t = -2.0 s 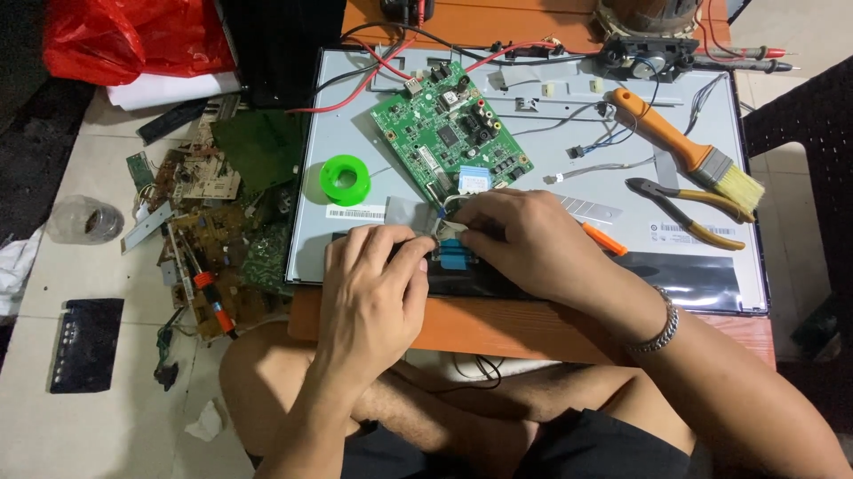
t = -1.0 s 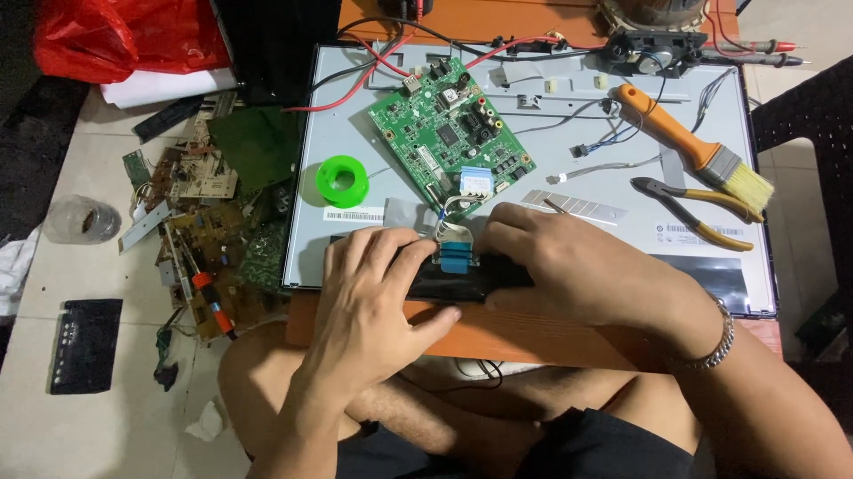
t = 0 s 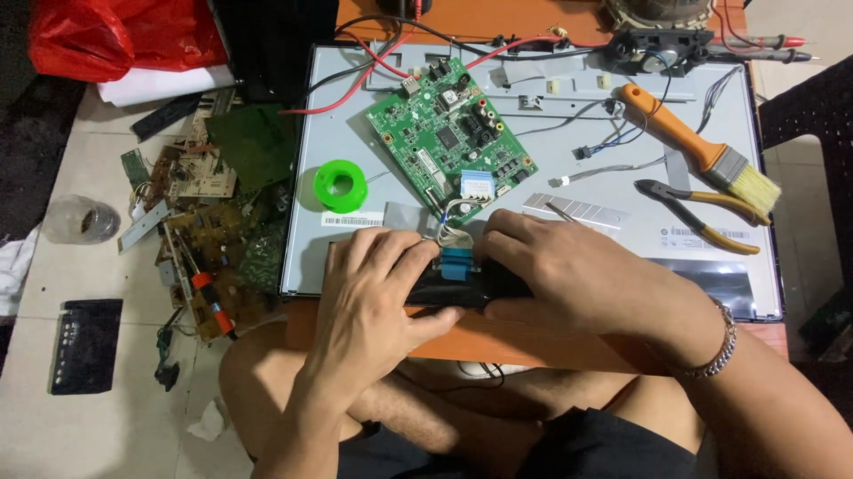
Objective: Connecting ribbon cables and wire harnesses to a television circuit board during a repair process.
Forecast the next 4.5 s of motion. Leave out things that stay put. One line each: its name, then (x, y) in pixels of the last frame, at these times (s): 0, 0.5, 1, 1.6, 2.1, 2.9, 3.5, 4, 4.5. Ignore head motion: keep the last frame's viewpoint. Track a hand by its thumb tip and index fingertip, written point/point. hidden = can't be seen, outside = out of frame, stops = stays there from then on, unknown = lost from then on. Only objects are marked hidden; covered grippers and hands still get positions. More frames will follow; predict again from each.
green TV circuit board: (449, 134) (449, 134) (453, 136) (512, 110) (484, 130) (472, 136) (470, 139) stops
ribbon cable with blue ends: (452, 224) (457, 229) (461, 225) (466, 237) (481, 240) (466, 226) (471, 235) stops
left hand: (451, 307)/(433, 256) (465, 286)/(423, 238) (453, 218)/(446, 210) (466, 215)/(463, 223) (487, 225)/(476, 194) (456, 208)/(462, 200) (467, 218)/(482, 216) stops
right hand: (484, 311)/(475, 249) (527, 172)/(527, 155) (518, 189)/(522, 155) (595, 117)/(596, 62) (561, 129)/(566, 76) (510, 207)/(508, 193) (513, 195)/(510, 191) (511, 199)/(504, 196) (509, 197)/(503, 196)

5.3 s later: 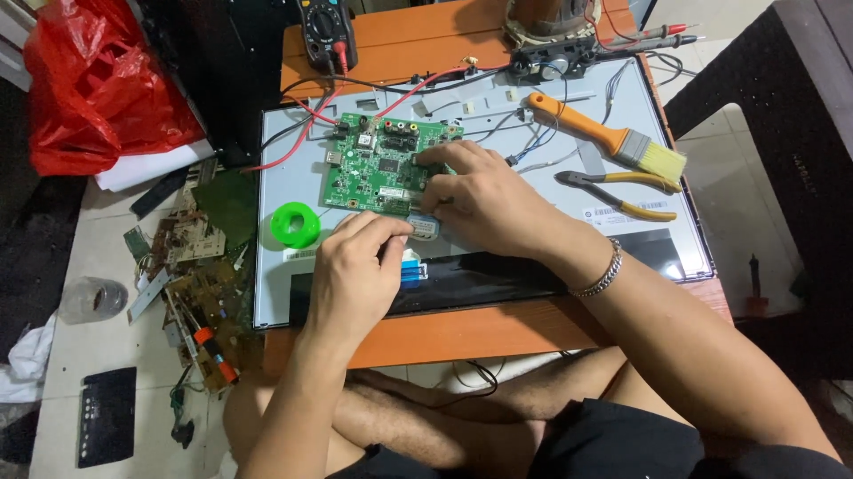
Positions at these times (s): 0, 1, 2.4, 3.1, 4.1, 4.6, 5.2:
left hand: (395, 234)/(411, 232) (396, 231)/(410, 228) (394, 230)/(393, 231) stops
right hand: (438, 212)/(430, 214) (449, 215)/(431, 211) (433, 235)/(427, 207) (442, 167)/(450, 140) (442, 163)/(446, 123) (435, 152)/(434, 119) (439, 141)/(425, 109)

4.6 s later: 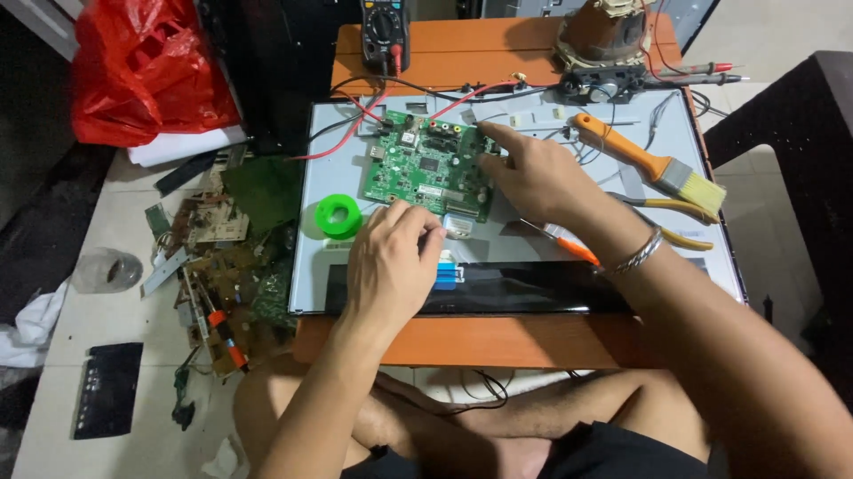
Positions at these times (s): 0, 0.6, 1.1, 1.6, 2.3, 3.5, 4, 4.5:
green TV circuit board: (429, 166) (436, 162) (437, 150) (433, 148) (428, 147) (423, 142) (433, 150) (441, 171)
left hand: (436, 229)/(433, 235) (438, 229)/(434, 234) (442, 230)/(439, 228) (451, 232)/(444, 245) (447, 229)/(446, 247) (449, 216)/(444, 241) (457, 215)/(443, 244) (465, 236)/(445, 232)
right hand: (484, 160)/(484, 128) (491, 149)/(479, 117) (502, 133)/(493, 106) (496, 131)/(484, 99) (490, 130)/(480, 94) (491, 127)/(484, 85) (495, 129)/(490, 101) (564, 99)/(564, 89)

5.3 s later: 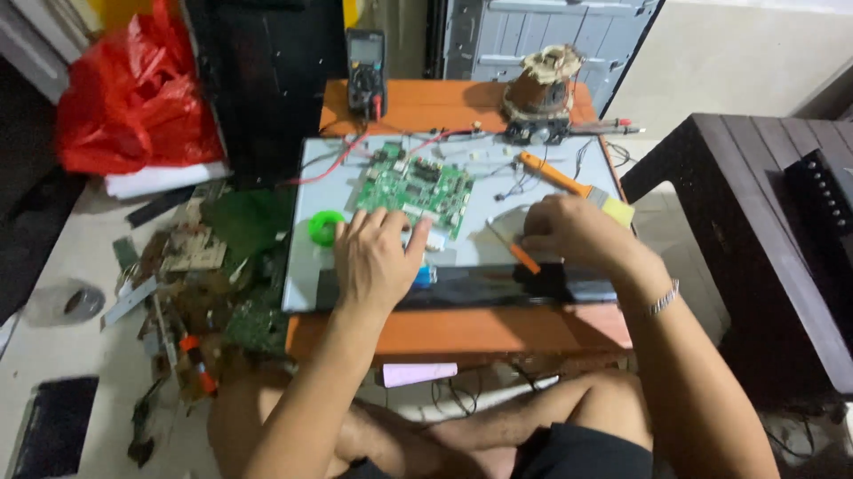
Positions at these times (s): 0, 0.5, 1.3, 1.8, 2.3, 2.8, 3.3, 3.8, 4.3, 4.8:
blue and black wire harness with black plug: (510, 190) (510, 190) (510, 190) (510, 190) (510, 190) (496, 188) (503, 187) (511, 187) (502, 190) (479, 184)
silver snap-off cutter blade: hidden hidden hidden (521, 242) (509, 200) (507, 210) (505, 220) (503, 230) stops
left hand: (430, 223)/(404, 233) (415, 217)/(400, 232) (421, 219)/(399, 238) (431, 225)/(404, 240) (429, 229)/(406, 234) (447, 210)/(432, 169) (436, 198)/(446, 159) (432, 192)/(437, 160) (441, 189)/(435, 159) (441, 184)/(433, 155)
right hand: (525, 243)/(532, 239) (525, 252)/(532, 240) (526, 252)/(527, 239) (528, 251)/(534, 241) (537, 218)/(532, 210) (501, 192)/(493, 187) (488, 200)/(485, 203) (512, 208)/(506, 211) (504, 192)/(506, 187) (481, 185)/(481, 183)

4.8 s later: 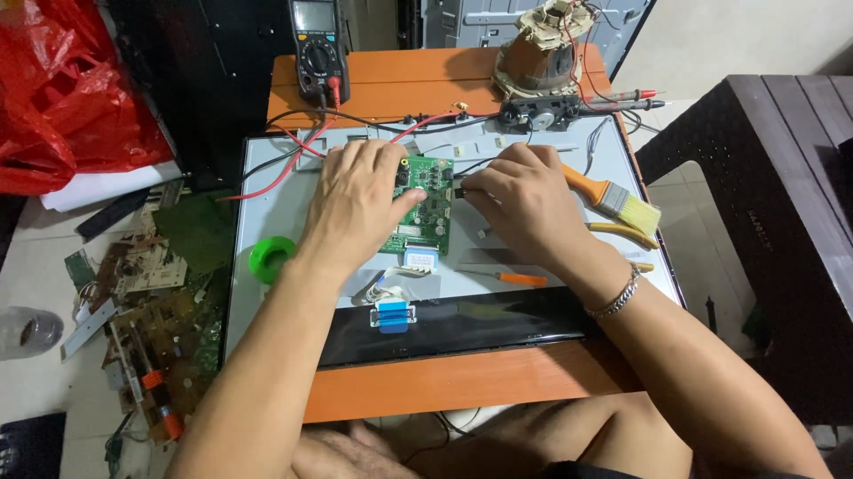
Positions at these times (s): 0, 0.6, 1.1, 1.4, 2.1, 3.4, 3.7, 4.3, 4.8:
gray wire harness with white plug: (486, 232) (486, 232) (486, 232) (486, 232) (486, 232) (490, 237) (490, 232) (491, 228) (505, 193)
right hand: (467, 192)/(467, 189) (461, 193)/(464, 191) (474, 183)/(474, 179) (473, 185)/(473, 181) (472, 182)/(472, 178) (495, 254)/(508, 248) (490, 226)/(496, 219) (493, 233)/(492, 224) (483, 203)/(490, 202)

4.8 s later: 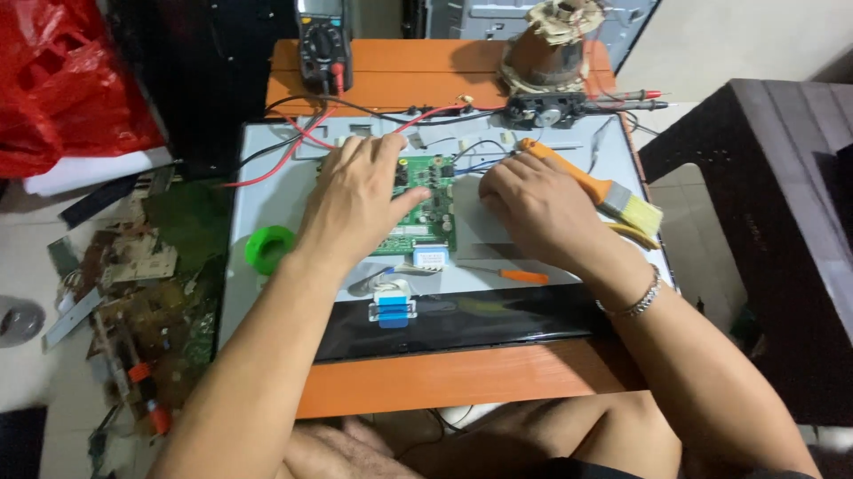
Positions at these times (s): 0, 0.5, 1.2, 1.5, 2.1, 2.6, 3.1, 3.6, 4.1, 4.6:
green TV circuit board: (392, 204) (391, 204) (408, 201) stops
gray wire harness with white plug: (506, 186) (523, 148) (481, 195) stops
left hand: (423, 189)/(404, 145) (422, 188)/(402, 145) (441, 186)/(417, 153) (444, 187)/(419, 156) (452, 185)/(428, 161) (449, 185)/(424, 164) (450, 185)/(424, 165) stops
right hand: (484, 196)/(491, 195) (533, 156)/(529, 145) (491, 200)/(483, 194) (491, 194)/(484, 195) (488, 188)/(487, 195) (490, 188)/(488, 196) (488, 188)/(488, 198) (489, 186)/(487, 196) (490, 189)/(486, 197) (489, 198)/(485, 197)

